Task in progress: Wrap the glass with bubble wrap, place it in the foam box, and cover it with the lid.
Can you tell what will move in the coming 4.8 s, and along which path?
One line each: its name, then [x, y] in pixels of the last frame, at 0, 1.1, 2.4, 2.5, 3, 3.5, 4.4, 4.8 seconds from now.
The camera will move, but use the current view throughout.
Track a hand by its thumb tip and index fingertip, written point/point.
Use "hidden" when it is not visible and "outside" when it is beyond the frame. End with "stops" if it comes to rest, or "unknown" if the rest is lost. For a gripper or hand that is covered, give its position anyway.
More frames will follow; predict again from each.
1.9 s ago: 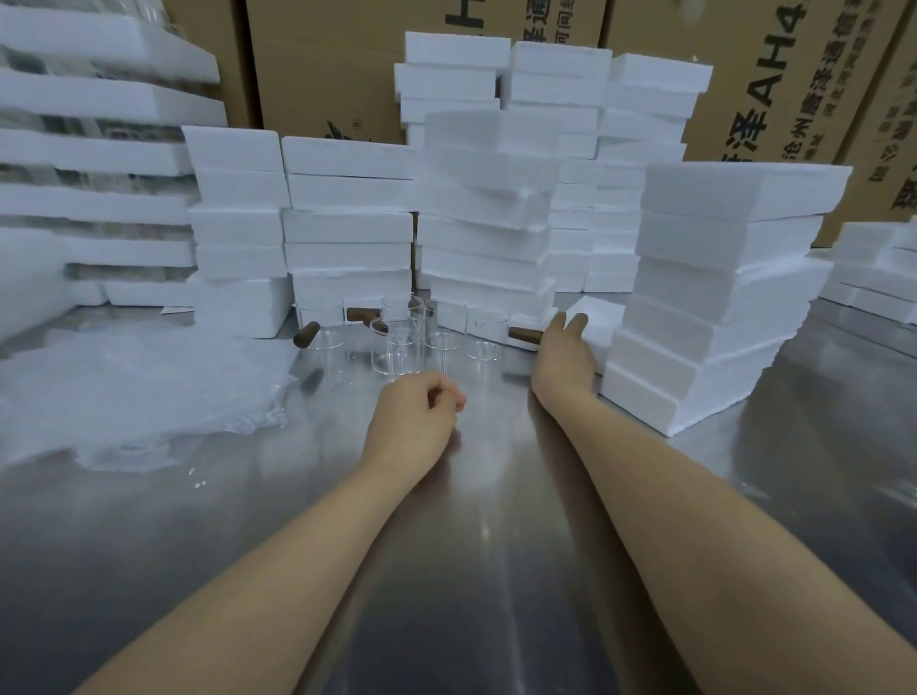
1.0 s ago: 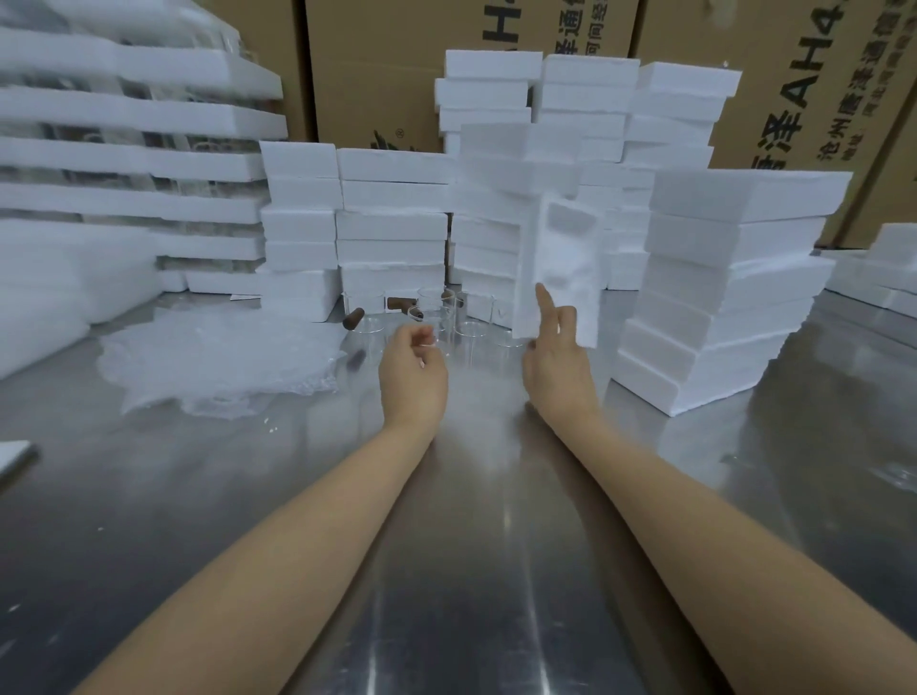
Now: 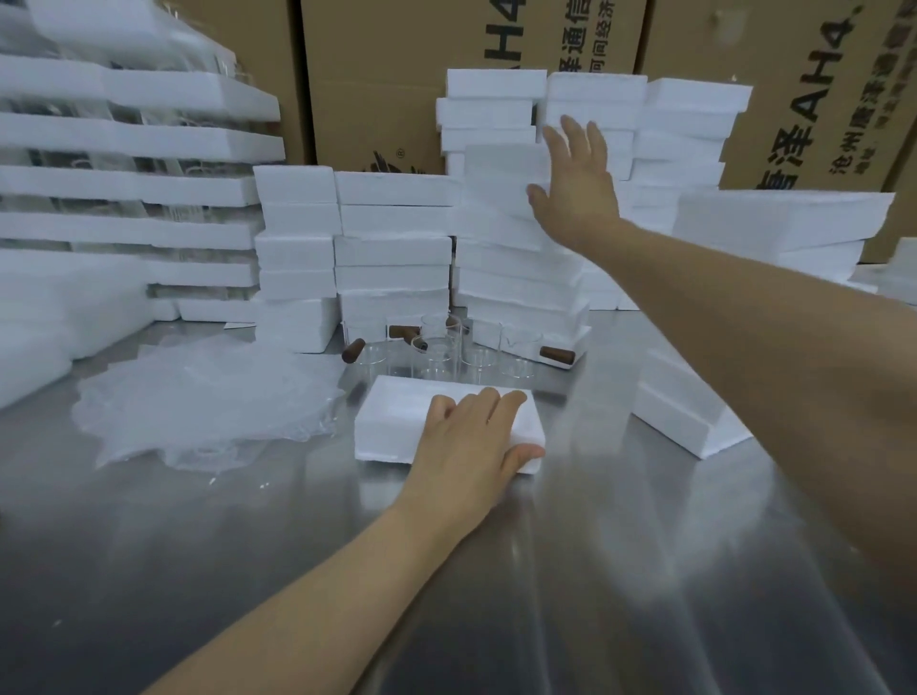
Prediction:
white foam box base: [447, 423] [468, 458] [464, 470] stops
white foam box lid: [521, 162] [536, 409] [556, 448] stops
glass cup with wooden handle: [521, 353] [521, 353] [527, 344] [531, 338] [511, 328] [490, 357] [532, 302] [540, 287]
bubble wrap sheet: [215, 397] [215, 397] [236, 403] [231, 405] [237, 409] [253, 406] [446, 319] [429, 361]
left hand: [539, 433]/[521, 382] [413, 408]/[417, 373] [341, 390]/[325, 406] [327, 384]/[312, 396] [368, 356]/[363, 369] [288, 415]/[289, 403] [413, 363]/[415, 344] [399, 354]/[411, 329]
right hand: [537, 184]/[555, 128] [532, 438]/[541, 414] [557, 357]/[565, 354] [563, 354]/[570, 350] [580, 339]/[587, 343] [551, 363]/[554, 374] [591, 339]/[576, 338] [570, 345]/[558, 332]

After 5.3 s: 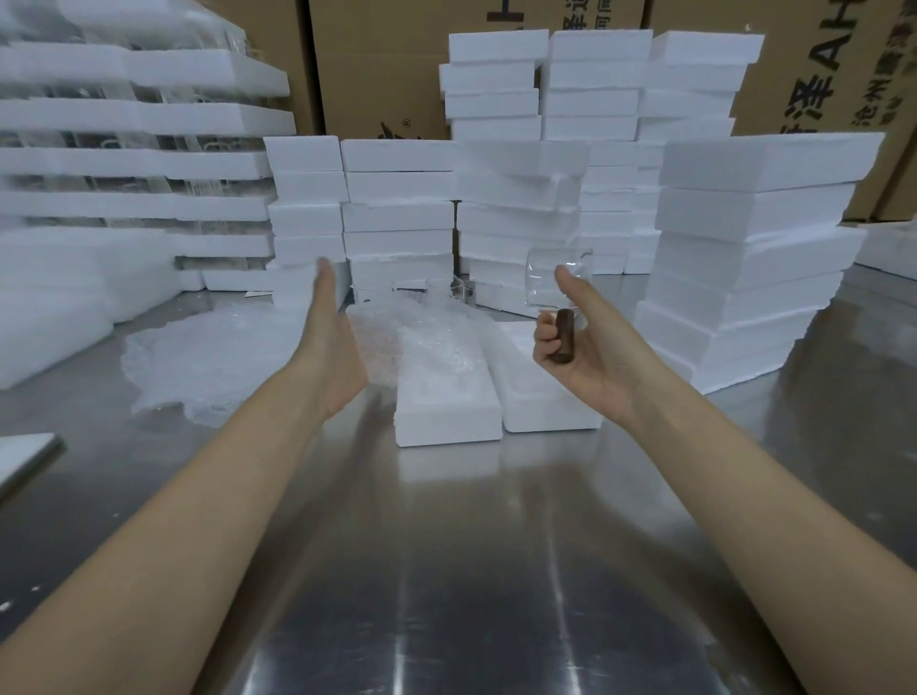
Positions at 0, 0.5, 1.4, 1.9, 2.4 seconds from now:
glass cup with wooden handle: [557, 279] [542, 305] [492, 300] [500, 303] [525, 282]
bubble wrap sheet: [415, 341] [436, 349] [450, 350] [457, 261] [494, 282]
left hand: [340, 259]/[412, 301] [428, 377]/[425, 358] [443, 300]/[456, 300] [499, 310]/[505, 315] [472, 290]/[485, 289]
right hand: [546, 271]/[549, 288] [540, 281]/[541, 297] [513, 266]/[482, 310] [516, 299]/[502, 316] [561, 251]/[489, 301]

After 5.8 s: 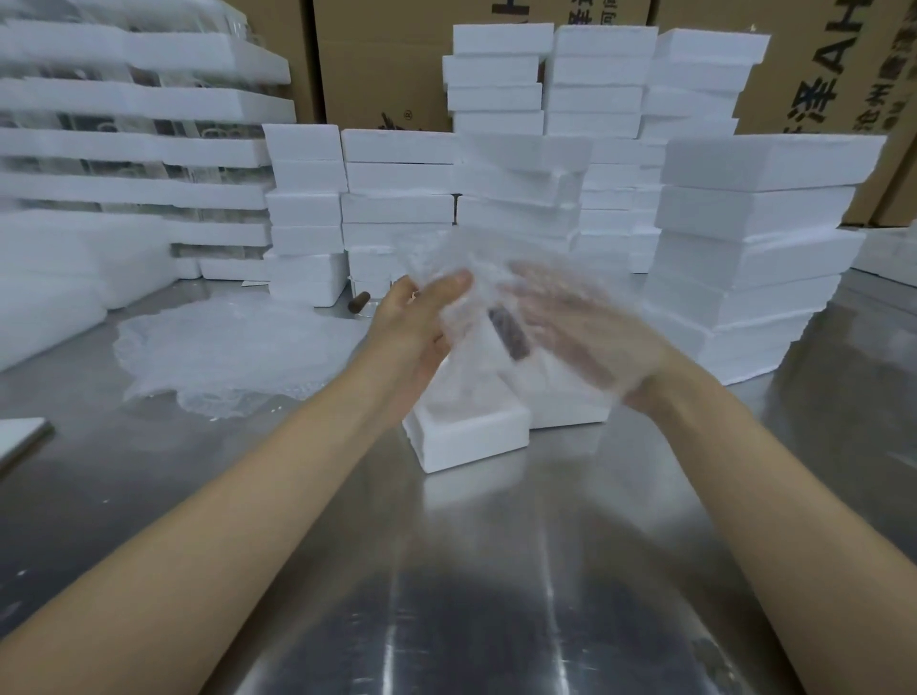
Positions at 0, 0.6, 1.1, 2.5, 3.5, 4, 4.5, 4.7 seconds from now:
glass cup with wooden handle: [466, 294] [474, 298] [492, 295] [506, 306] [494, 328] [480, 309] [500, 332] [487, 324]
bubble wrap sheet: [523, 308] [535, 288] [538, 274] [509, 306] [494, 328] [486, 306] [505, 325] [488, 317]
left hand: [472, 272]/[468, 279] [492, 315]/[468, 293] [520, 311]/[478, 282] [541, 318]/[515, 279] [465, 317]/[482, 280] [449, 300]/[474, 320] [499, 311]/[505, 335] [475, 299]/[459, 323]
right hand: [523, 301]/[503, 269] [563, 287]/[567, 269] [536, 281]/[518, 265] [527, 317]/[508, 271] [480, 333]/[498, 293] [491, 290]/[460, 321] [512, 320]/[503, 331] [480, 317]/[505, 294]

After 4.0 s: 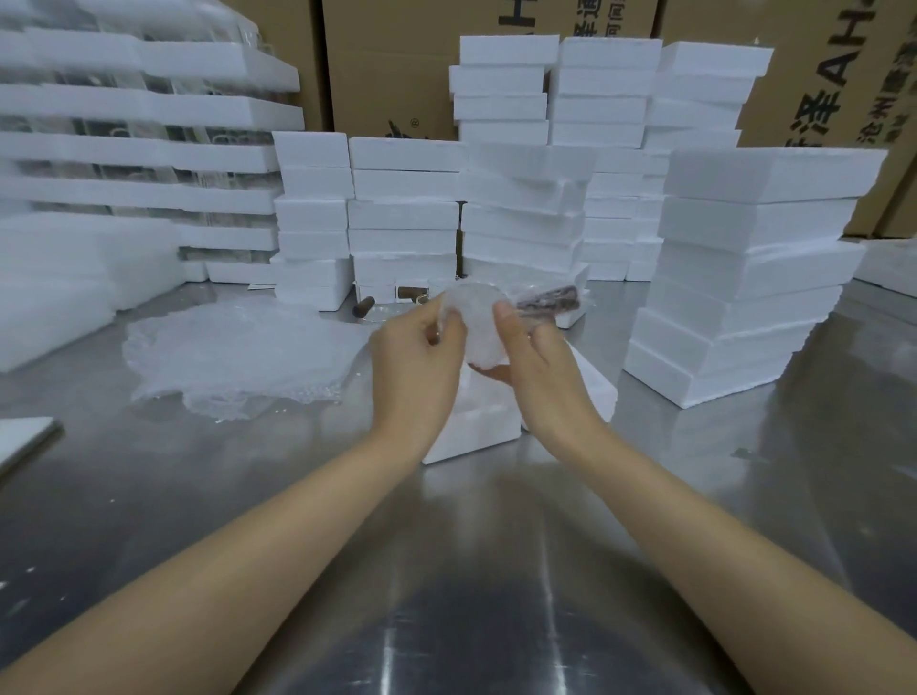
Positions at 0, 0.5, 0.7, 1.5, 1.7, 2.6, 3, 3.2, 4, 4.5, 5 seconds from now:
glass cup with wooden handle: [484, 315] [504, 339] [491, 330] [492, 340] [487, 328] [473, 343] [487, 336] [488, 345] [473, 319] [453, 312] [461, 316]
bubble wrap sheet: [490, 312] [508, 331] [492, 323] [493, 333] [488, 319] [473, 332] [488, 324] [489, 334] [477, 315] [460, 309] [468, 314]
left hand: [453, 306]/[479, 326] [503, 317]/[509, 341] [479, 306]/[464, 329] [480, 332]/[487, 306] [494, 324]/[484, 281] [464, 335]/[470, 350] [479, 317]/[476, 347] [490, 329]/[481, 340] [456, 298]/[441, 278] [454, 311]/[458, 312] [435, 308]/[443, 346]
right hand: [495, 297]/[464, 327] [515, 326]/[506, 337] [484, 323]/[509, 301] [494, 318]/[498, 310] [495, 321]/[502, 281] [484, 338]/[457, 342] [505, 328]/[483, 341] [513, 343]/[484, 338] [465, 346]/[474, 318] [439, 357]/[469, 293] [443, 361]/[487, 300]

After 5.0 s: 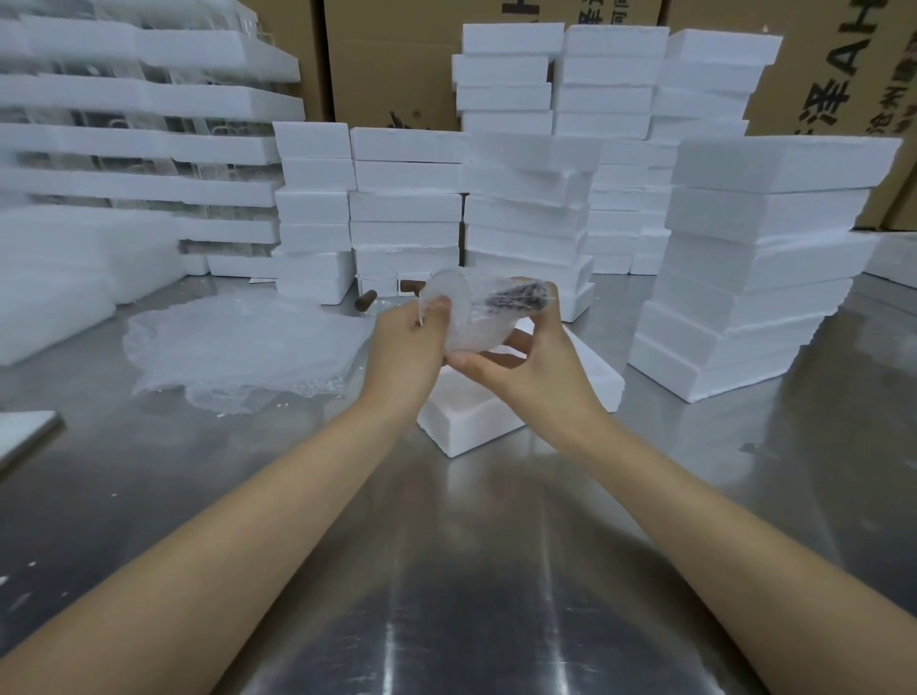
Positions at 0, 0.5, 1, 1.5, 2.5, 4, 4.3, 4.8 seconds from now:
white foam box base: [467, 400] [467, 400] [467, 400] [432, 407] [460, 391] stops
white foam box lid: [577, 370] [577, 370] [577, 370] [577, 370] [577, 370] [543, 251] [562, 255] [484, 279]
glass cup with wooden handle: [466, 308] [496, 293] [433, 298] [408, 340] [419, 359] [459, 352] stops
bubble wrap sheet: [473, 307] [503, 292] [437, 295] [412, 340] [422, 359] [457, 354] stops
left hand: [439, 300]/[447, 339] [481, 306]/[505, 319] [420, 319]/[445, 319] [373, 343]/[379, 321] [379, 328]/[406, 321] [417, 243]/[444, 300] [456, 256]/[460, 271] [413, 261]/[409, 259]
right hand: [448, 354]/[492, 292] [477, 328]/[500, 292] [460, 352]/[500, 278] [482, 396]/[474, 403] [455, 370]/[477, 333] [517, 292]/[567, 263] [506, 314]/[537, 251] [528, 396]/[498, 367]

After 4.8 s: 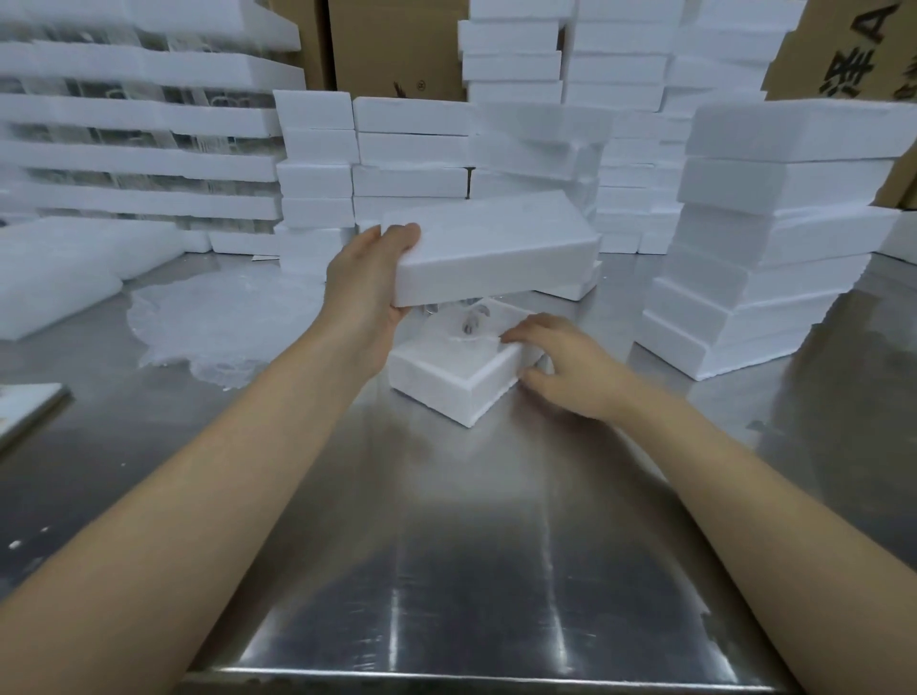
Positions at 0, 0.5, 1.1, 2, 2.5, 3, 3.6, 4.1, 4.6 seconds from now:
white foam box base: [467, 361] [482, 360] [481, 370] [492, 367] [512, 362] [529, 341] [642, 392] [756, 440] [776, 420]
white foam box lid: [490, 249] [471, 277] [482, 315] [492, 310] [507, 303] [530, 346] [660, 345] [775, 382] [783, 366]
left hand: [417, 232]/[413, 231] [412, 257]/[402, 270] [421, 285]/[425, 304] [420, 285]/[433, 297] [439, 289]/[444, 293] [464, 280]/[448, 287] [534, 377]/[537, 370] [534, 404]/[568, 409] [473, 363]/[493, 368]
right hand: [532, 373]/[502, 343] [554, 270]/[546, 326] [553, 284]/[558, 270] [552, 294]/[557, 253] [569, 282]/[573, 239] [585, 295]/[567, 270] [513, 315]/[537, 293] [611, 369]/[595, 361] [545, 295]/[534, 246]

